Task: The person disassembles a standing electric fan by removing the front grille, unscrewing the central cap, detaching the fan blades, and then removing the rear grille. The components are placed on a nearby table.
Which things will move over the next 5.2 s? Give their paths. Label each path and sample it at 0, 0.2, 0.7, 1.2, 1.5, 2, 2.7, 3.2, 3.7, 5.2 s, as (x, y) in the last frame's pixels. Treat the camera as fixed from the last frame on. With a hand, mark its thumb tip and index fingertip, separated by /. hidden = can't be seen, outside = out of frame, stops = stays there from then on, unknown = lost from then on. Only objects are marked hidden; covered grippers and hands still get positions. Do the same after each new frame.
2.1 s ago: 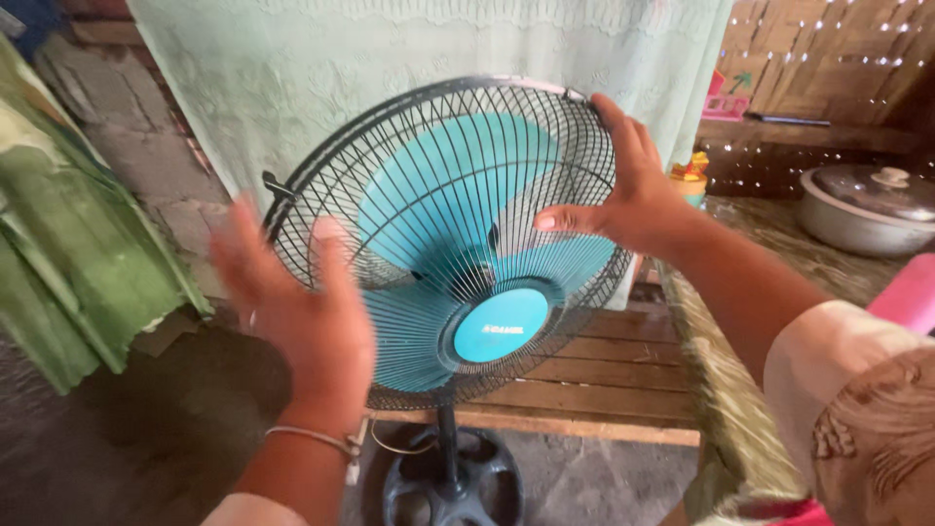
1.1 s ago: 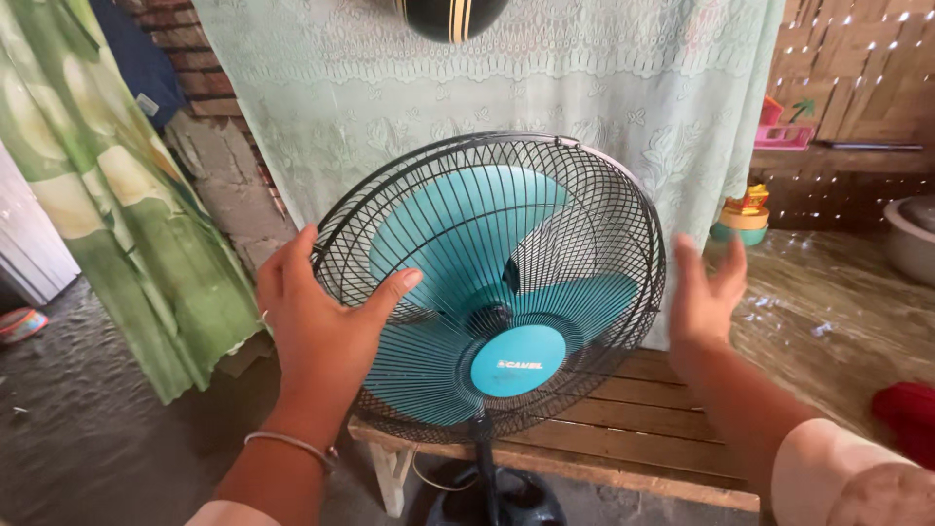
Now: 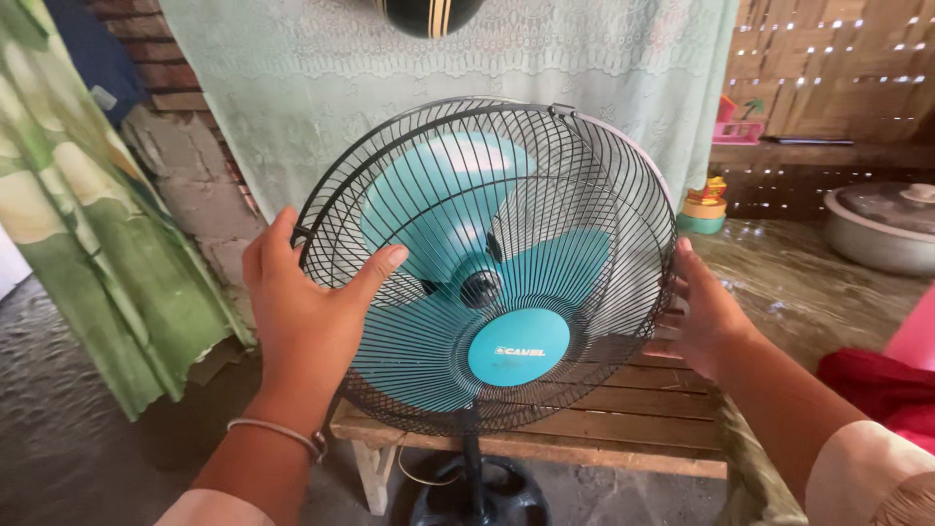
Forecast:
black wire front fan grille with teal badge: (494, 275) (496, 276) (520, 293) (626, 343) (727, 356) (840, 452) (854, 410) (786, 283) (748, 248) (747, 287)
red cloth: (881, 392) (881, 392) (881, 392) (881, 392) (881, 392) (881, 392) (881, 392) (881, 392) (917, 438) outside
left hand: (396, 255)/(282, 212) (392, 253)/(282, 207) (393, 267)/(284, 200) (480, 314)/(383, 220) (556, 337)/(449, 222) (581, 259)/(592, 241) (806, 322)/(763, 320) (830, 264)/(776, 241) (782, 234)/(755, 230) (740, 303)/(732, 305)
right hand: (683, 245)/(658, 262) (691, 252)/(672, 263) (741, 293)/(711, 301) outside/(861, 393) outside outside outside outside (877, 447)/(922, 416) (894, 382)/outside

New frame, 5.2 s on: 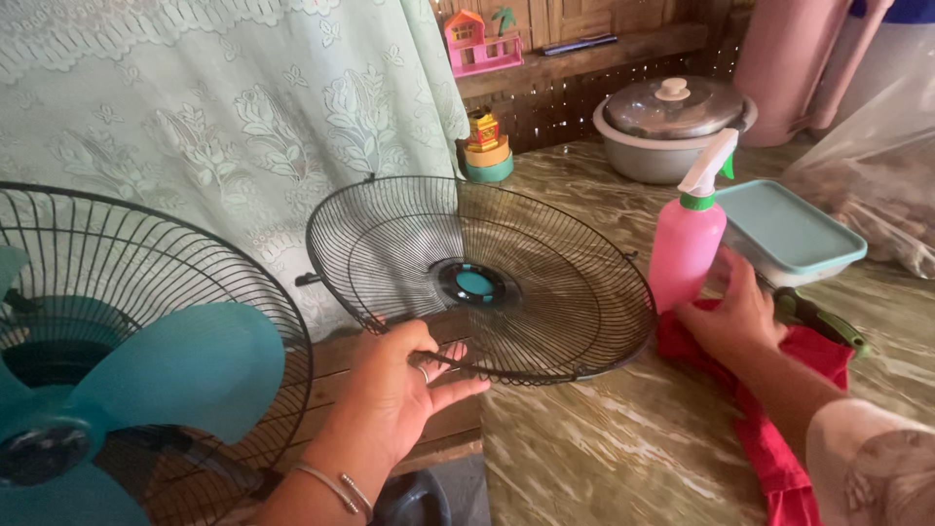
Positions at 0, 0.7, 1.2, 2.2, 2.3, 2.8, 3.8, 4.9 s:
black wire front fan grille with teal badge: (479, 278) (534, 275) (550, 253) (559, 254) stops
black central blade cap: (41, 453) (41, 453) (41, 453) (41, 453) (41, 453) (41, 453) (63, 458) (9, 486)
red cloth: (760, 387) (782, 414) (786, 421) (747, 358) stops
pink spray bottle: (688, 238) (757, 233) (771, 238) (771, 238) (771, 238) hidden hidden hidden
left hand: (433, 333)/(426, 338) (494, 357)/(491, 364) (550, 349)/(543, 358) (424, 420)/(436, 408) (400, 428)/(415, 411) (115, 519)/(156, 462) outside outside/(4, 453)
right hand: (679, 309)/(728, 258) (715, 294)/(769, 256) (760, 312)/(815, 273) (630, 383)/(693, 316) (605, 379)/(665, 311) (308, 464)/(310, 407) (127, 410)/(158, 415) (73, 454)/(133, 440)

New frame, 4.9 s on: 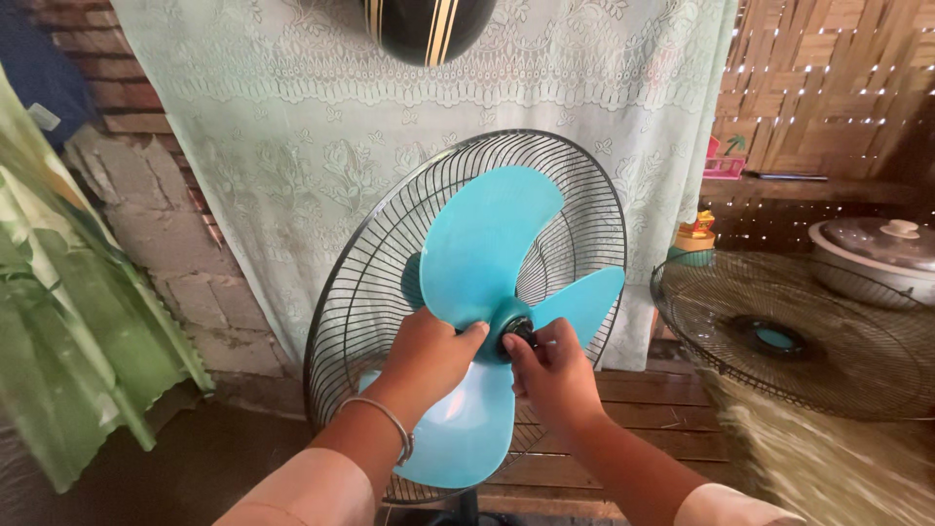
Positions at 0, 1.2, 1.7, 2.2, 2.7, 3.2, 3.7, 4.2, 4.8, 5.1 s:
right hand: (507, 339)/(530, 347) (533, 327)/(529, 359) (521, 334)/(532, 352) (515, 359)/(538, 342) (535, 328)/(523, 340) (535, 335)/(538, 349) (522, 348)/(554, 322) (524, 366)/(525, 345) (519, 362)/(534, 330) (542, 333)/(544, 359)

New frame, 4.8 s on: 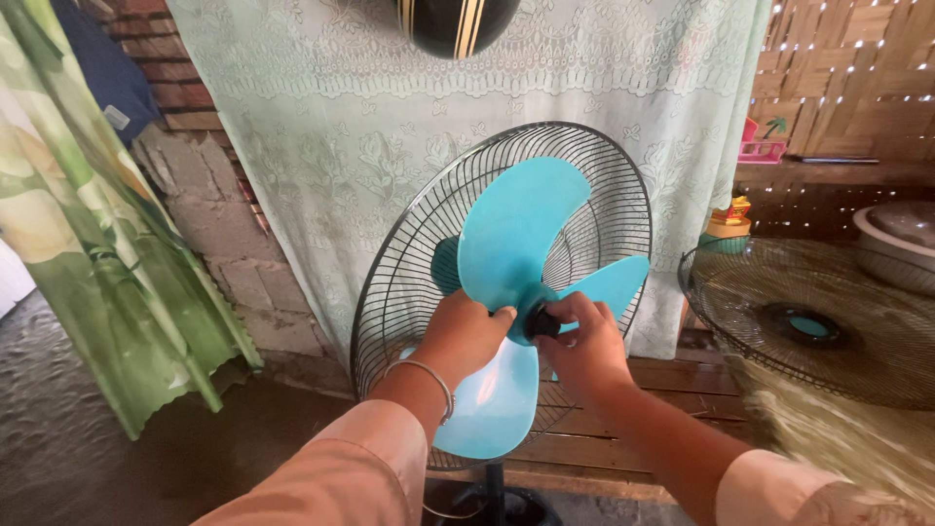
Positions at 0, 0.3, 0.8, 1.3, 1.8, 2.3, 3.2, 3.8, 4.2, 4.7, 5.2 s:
right hand: (537, 340)/(553, 310) (560, 313)/(563, 339) (536, 343)/(549, 317) (539, 344)/(556, 318) (539, 324)/(556, 327) (537, 336)/(557, 313) (547, 316)/(555, 326) (540, 325)/(556, 327) (541, 336)/(558, 319) (553, 314)/(563, 338) (533, 323)/(566, 319)

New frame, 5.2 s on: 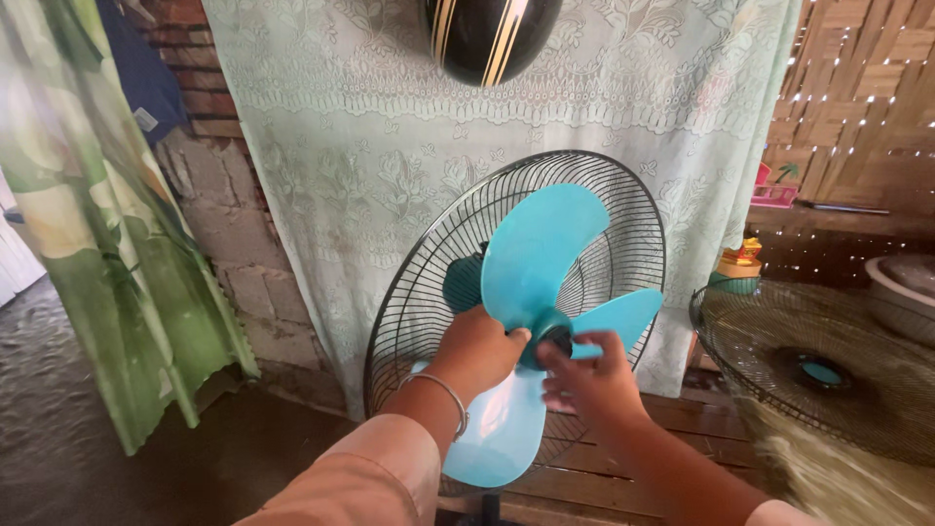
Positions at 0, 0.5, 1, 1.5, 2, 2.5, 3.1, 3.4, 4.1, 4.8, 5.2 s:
right hand: (545, 348)/(577, 346) (548, 357)/(570, 361) (548, 361)/(573, 354) (549, 349)/(564, 352) (547, 351)/(564, 355) (540, 369)/(581, 358) (541, 364)/(579, 361) (540, 363)/(577, 358) (558, 329)/(557, 374) (556, 367)/(575, 348) (578, 338)/(560, 373)

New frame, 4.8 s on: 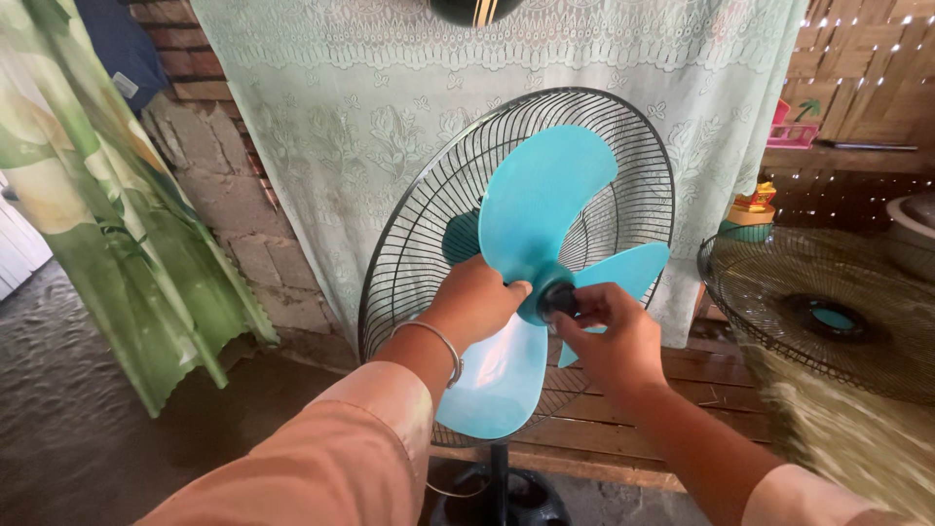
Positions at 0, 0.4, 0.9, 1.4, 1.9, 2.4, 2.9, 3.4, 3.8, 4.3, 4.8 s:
black central blade cap: (558, 301) (558, 302) (561, 303) (566, 302) (594, 345) (614, 346) (684, 343) (841, 399) (857, 441) (868, 447) (881, 453)
left hand: (528, 288)/(514, 277) (528, 286)/(507, 281) (527, 288)/(511, 281) (527, 291)/(508, 283) (529, 288)/(511, 284) (499, 279)/(485, 271) (554, 327)/(526, 318) (688, 363)/(659, 345) (718, 385)/(703, 378) (661, 378)/(653, 376) (530, 336)/(526, 339)
right hand: (559, 323)/(579, 304) (582, 293)/(563, 329) (545, 328)/(563, 281) (547, 317)/(583, 299) (578, 346)/(589, 334) (617, 330)/(589, 332) (672, 328)/(645, 344) (795, 411)/(829, 397) (816, 460)/(844, 435) (779, 426)/(795, 398) (622, 342)/(646, 305)

